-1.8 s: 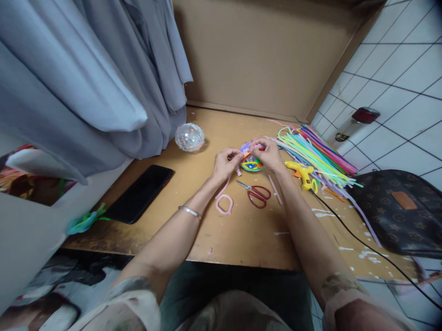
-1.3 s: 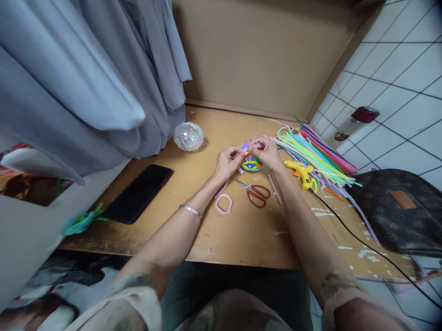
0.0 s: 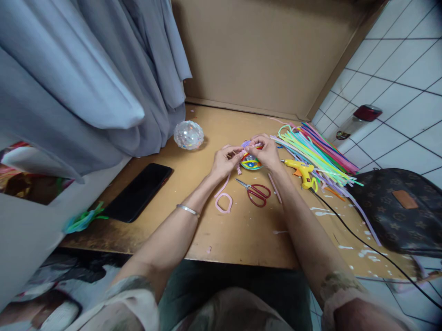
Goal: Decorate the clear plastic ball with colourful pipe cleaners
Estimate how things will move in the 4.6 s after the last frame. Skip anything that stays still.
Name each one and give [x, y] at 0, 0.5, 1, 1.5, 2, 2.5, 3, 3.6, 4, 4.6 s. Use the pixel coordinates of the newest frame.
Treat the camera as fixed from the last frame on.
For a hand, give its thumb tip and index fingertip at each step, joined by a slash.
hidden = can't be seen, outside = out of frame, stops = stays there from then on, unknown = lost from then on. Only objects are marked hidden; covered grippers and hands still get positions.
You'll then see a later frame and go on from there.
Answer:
ball decorated with colourful pipe cleaners: [250, 156] [249, 156] [249, 156] [249, 156] [251, 156] [251, 154] [250, 154] [249, 153] [247, 152] [243, 149]
left hand: [244, 154]/[243, 153] [240, 156]/[239, 159] [240, 158]/[240, 162] [241, 158]/[240, 161] [239, 158]/[239, 160] [238, 154]/[236, 156] [240, 154]/[236, 156] [237, 152]/[234, 154] [235, 150]/[232, 154] [233, 146]/[230, 143]
right hand: [246, 148]/[250, 148] [247, 148]/[250, 148] [247, 147]/[250, 147] [247, 147]/[250, 147] [248, 138]/[250, 144] [254, 144]/[257, 140] [254, 141]/[253, 142] [255, 127]/[253, 137] [260, 143]/[263, 132] [252, 141]/[251, 133]

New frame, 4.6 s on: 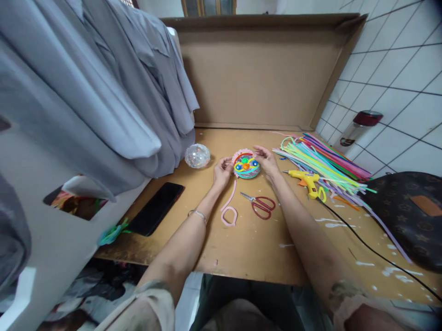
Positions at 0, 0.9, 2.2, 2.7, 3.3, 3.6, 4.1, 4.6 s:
left hand: [235, 162]/[233, 160] [238, 163]/[238, 156] [236, 164]/[239, 155] [237, 164]/[239, 155] [238, 163]/[240, 154] [238, 163]/[240, 153] [235, 162]/[235, 153] [241, 165]/[231, 155]
right hand: [252, 156]/[251, 149] [254, 158]/[243, 153] [255, 158]/[249, 150] [256, 156]/[247, 149] [256, 155]/[249, 145] [256, 155]/[254, 141] [257, 154]/[257, 141] [262, 155]/[264, 147]

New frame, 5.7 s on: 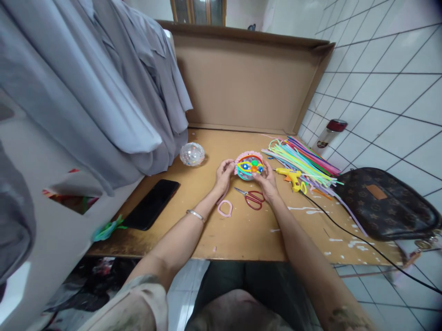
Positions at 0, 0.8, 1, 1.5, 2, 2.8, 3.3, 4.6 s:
right hand: [252, 173]/[262, 159] [247, 177]/[259, 162] [247, 178]/[259, 161] [247, 177]/[258, 161] [245, 180]/[258, 160] [259, 168]/[258, 162] [253, 162]/[250, 162] [252, 166]/[251, 165]

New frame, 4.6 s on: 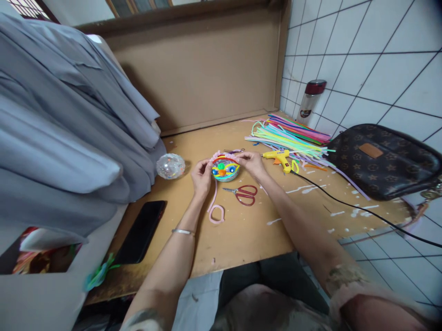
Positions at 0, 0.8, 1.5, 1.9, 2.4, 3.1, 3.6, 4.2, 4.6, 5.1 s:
left hand: [213, 162]/[212, 163] [210, 161]/[209, 165] [210, 160]/[211, 163] [212, 160]/[214, 162] [214, 162]/[216, 162] [220, 157]/[222, 157] [217, 158]/[220, 158] [218, 159]/[219, 159] [219, 159]/[219, 160] [222, 157]/[222, 158]
right hand: [234, 159]/[233, 159] [236, 160]/[233, 162] [224, 154]/[220, 153] [223, 155]/[223, 156] [225, 156]/[226, 157] [226, 156]/[224, 155] [230, 158]/[230, 152] [231, 159]/[229, 162] stops

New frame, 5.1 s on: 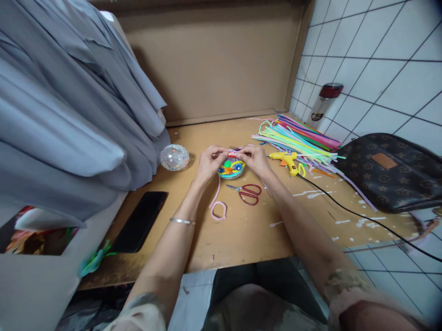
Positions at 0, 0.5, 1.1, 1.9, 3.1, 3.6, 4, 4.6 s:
left hand: [229, 153]/[229, 154] [231, 153]/[232, 153] [228, 153]/[228, 154] [228, 154]/[229, 153] [228, 153]/[228, 153] [224, 154]/[224, 153] [224, 153]/[224, 153] [220, 151]/[224, 152]

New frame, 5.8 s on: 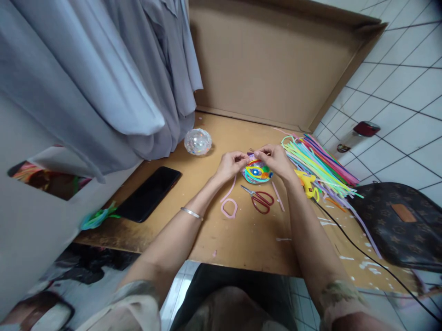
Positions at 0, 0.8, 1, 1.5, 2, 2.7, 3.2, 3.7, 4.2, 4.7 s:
left hand: [252, 160]/[249, 163] [245, 168]/[242, 171] [245, 167]/[242, 170] [244, 169]/[243, 171] [244, 169]/[243, 172] [245, 169]/[242, 170] [250, 161]/[248, 160] [250, 164]/[249, 163] [248, 164]/[248, 165] [251, 162]/[250, 162]

